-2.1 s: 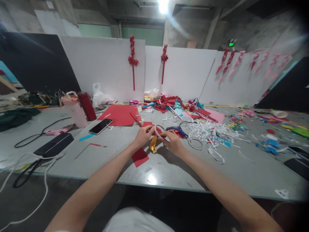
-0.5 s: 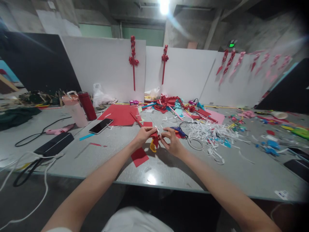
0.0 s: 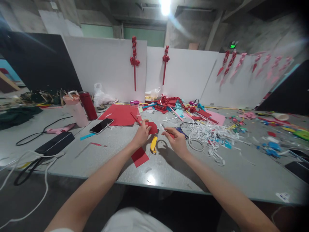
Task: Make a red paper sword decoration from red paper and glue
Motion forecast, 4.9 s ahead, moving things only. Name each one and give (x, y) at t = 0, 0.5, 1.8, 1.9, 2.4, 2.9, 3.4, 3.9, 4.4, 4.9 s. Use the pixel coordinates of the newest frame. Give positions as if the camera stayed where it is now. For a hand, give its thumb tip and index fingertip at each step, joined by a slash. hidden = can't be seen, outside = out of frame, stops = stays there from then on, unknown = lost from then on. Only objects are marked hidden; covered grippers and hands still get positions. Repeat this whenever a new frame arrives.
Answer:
small red paper piece: (152, 128) (155, 134) (158, 139) (158, 139) (158, 139) (159, 139) (159, 141) (159, 139) (158, 135) (157, 135)
white tape roll: (164, 130) (163, 132) (164, 133) (164, 133) (164, 133) (164, 132) (164, 133) (165, 134) (168, 134) (172, 133)
left hand: (151, 126)/(151, 122) (157, 131)/(159, 131) (159, 134)/(161, 134) (159, 134)/(161, 134) (158, 134)/(161, 135) (160, 135)/(162, 135) (162, 135)/(162, 136) (159, 131)/(159, 133) (155, 129)/(154, 131) (154, 128)/(151, 130)
right hand: (164, 133)/(164, 130) (162, 135)/(162, 135) (162, 136)/(161, 135) (162, 136)/(161, 135) (163, 135)/(162, 135) (163, 135)/(163, 136) (163, 135)/(162, 136) (162, 135)/(163, 135) (163, 134)/(167, 138) (167, 130)/(169, 135)

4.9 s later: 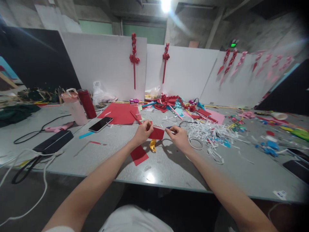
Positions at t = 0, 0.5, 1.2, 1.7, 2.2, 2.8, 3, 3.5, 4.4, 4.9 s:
small red paper piece: (156, 133) (156, 132) (158, 133) (158, 132) (162, 131) (162, 133) (159, 142) (157, 143) (156, 130) (152, 127)
white tape roll: (171, 131) (173, 130) (174, 129) (175, 129) (178, 129) (177, 132) (173, 142) (177, 146) hidden hidden
yellow-handled scissors: (153, 144) (153, 144) (153, 144) (153, 144) (153, 144) (153, 144) (153, 144) (153, 145) (153, 145) (163, 136)
left hand: (154, 126)/(150, 129) (154, 126)/(149, 128) (154, 125)/(149, 128) (153, 123)/(148, 127) (154, 124)/(150, 127) (154, 134)/(156, 131) (152, 127)/(157, 129) (163, 135)/(159, 141) (154, 124)/(155, 125) (151, 120)/(151, 121)
right hand: (166, 129)/(169, 134) (168, 127)/(169, 131) (169, 127)/(169, 130) (170, 126)/(169, 129) (173, 125)/(173, 129) (172, 127)/(171, 131) (164, 135)/(165, 140) (165, 133)/(165, 138) (154, 144)/(154, 141) (163, 137)/(162, 134)

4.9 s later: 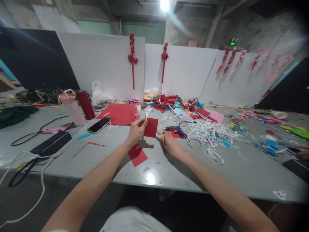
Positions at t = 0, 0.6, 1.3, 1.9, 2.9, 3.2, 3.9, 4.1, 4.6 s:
small red paper piece: (151, 128) (153, 135) (152, 136) (151, 137) (151, 133) (151, 132) (154, 135) stops
yellow-handled scissors: (161, 137) (162, 128) (161, 129) (159, 130) (164, 129) (163, 146) (165, 150) stops
left hand: (149, 121)/(150, 122) (154, 128)/(154, 131) (154, 128)/(154, 131) (153, 129)/(153, 132) (152, 127)/(153, 129) (152, 127)/(154, 128) (154, 131)/(155, 130) (153, 130)/(152, 131) (154, 131)/(152, 132)
right hand: (162, 138)/(161, 134) (167, 132)/(161, 129) (166, 133)/(160, 130) (164, 134)/(158, 131) (167, 130)/(165, 131) (162, 136)/(164, 137) (163, 132)/(162, 134) (166, 131)/(165, 133) (162, 139)/(166, 142)

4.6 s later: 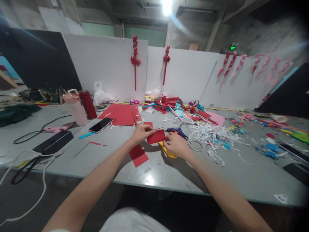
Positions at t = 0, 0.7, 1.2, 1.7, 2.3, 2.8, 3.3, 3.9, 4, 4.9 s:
small red paper piece: (156, 137) (162, 138) (161, 143) (162, 138) (163, 138) (162, 140) (162, 141) (162, 141) (162, 141) (157, 134)
left hand: (156, 132)/(154, 133) (158, 132)/(156, 134) (159, 136)/(158, 137) (157, 131)/(156, 133) (158, 133)/(157, 134) (159, 135)/(160, 136) (159, 137)/(162, 138) (159, 137)/(161, 138) (159, 137)/(161, 138) (153, 124)/(152, 126)
right hand: (164, 140)/(167, 143) (165, 133)/(164, 135) (162, 137)/(161, 140) (168, 132)/(166, 135) (169, 132)/(166, 132) (163, 136)/(159, 134) (163, 138)/(159, 136) (163, 137)/(160, 137) (163, 137)/(160, 136) (163, 136)/(167, 142)

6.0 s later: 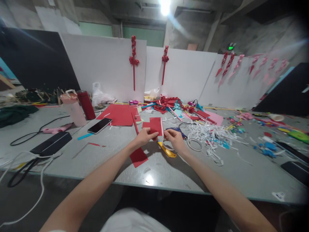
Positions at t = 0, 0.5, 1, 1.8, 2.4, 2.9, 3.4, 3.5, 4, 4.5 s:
small red paper piece: (156, 126) (157, 126) (158, 125) (159, 129) (161, 128) (160, 127) (159, 125) (159, 125) (160, 128) (159, 133)
left hand: (161, 134)/(157, 137) (161, 133)/(157, 138) (163, 135)/(163, 137) (162, 136)/(160, 141) (161, 138)/(159, 142) (162, 137)/(160, 141) (161, 134)/(160, 139) (161, 135)/(160, 140) (156, 131)/(152, 122) (156, 133)/(158, 132)
right hand: (164, 131)/(164, 137) (164, 132)/(164, 136) (164, 131)/(163, 135) (162, 136)/(160, 138) (162, 138)/(161, 139) (163, 138)/(162, 139) (163, 132)/(164, 132) (162, 132)/(162, 134) (160, 134)/(163, 138) (163, 133)/(164, 140)

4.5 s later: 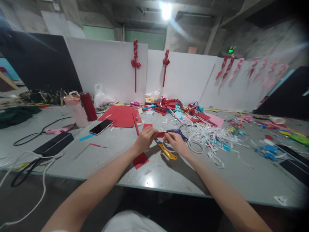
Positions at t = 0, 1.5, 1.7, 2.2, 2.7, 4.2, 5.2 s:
small red paper piece: (160, 135) (157, 141) (157, 139) (154, 132) (156, 134) (158, 136) (159, 136)
left hand: (157, 134)/(159, 134) (156, 132)/(158, 126) (154, 131)/(155, 126) (148, 126)/(150, 126) (160, 134)/(161, 135) (161, 136)/(163, 136) (162, 137)/(164, 136)
right hand: (164, 135)/(165, 141) (162, 139)/(160, 137) (164, 137)/(163, 136) (164, 136)/(165, 129) (163, 136)/(164, 137) stops

